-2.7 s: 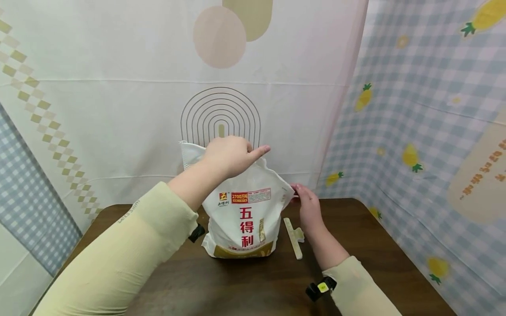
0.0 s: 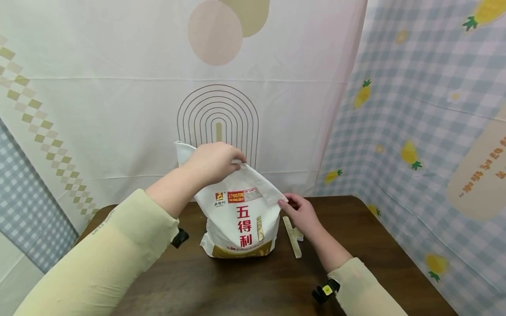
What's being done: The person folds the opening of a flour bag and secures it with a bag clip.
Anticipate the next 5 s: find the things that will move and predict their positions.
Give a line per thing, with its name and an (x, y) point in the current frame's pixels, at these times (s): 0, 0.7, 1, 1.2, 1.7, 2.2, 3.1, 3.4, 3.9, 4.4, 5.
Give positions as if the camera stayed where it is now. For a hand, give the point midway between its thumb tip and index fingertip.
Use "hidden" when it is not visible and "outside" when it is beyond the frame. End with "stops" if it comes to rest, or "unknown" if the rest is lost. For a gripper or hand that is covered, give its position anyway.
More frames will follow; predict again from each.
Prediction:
cream bag clip: (293, 236) (293, 236) (293, 236) (293, 236) (293, 236) (293, 235) (293, 235) (294, 236) (293, 232) (293, 227) (295, 214)
right hand: (281, 199) (292, 211) (296, 220) (298, 223) (301, 230) (299, 231) (297, 228) (297, 231) (299, 227) (298, 221) (300, 209)

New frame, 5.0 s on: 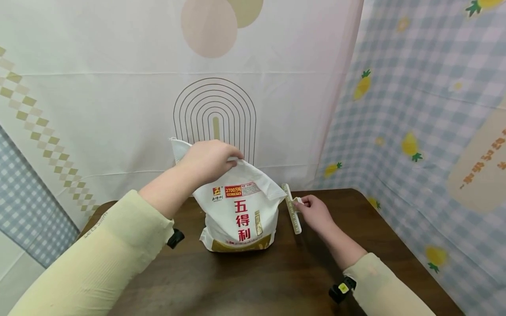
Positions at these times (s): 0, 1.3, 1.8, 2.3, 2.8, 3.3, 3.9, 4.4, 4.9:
cream bag clip: (293, 208) (293, 180) (289, 175) (293, 165) (282, 167) (278, 169) (269, 175) (266, 177) (264, 179)
right hand: (299, 203) (302, 179) (298, 175) (303, 166) (293, 169) (289, 171) (280, 175) (276, 175) (272, 176)

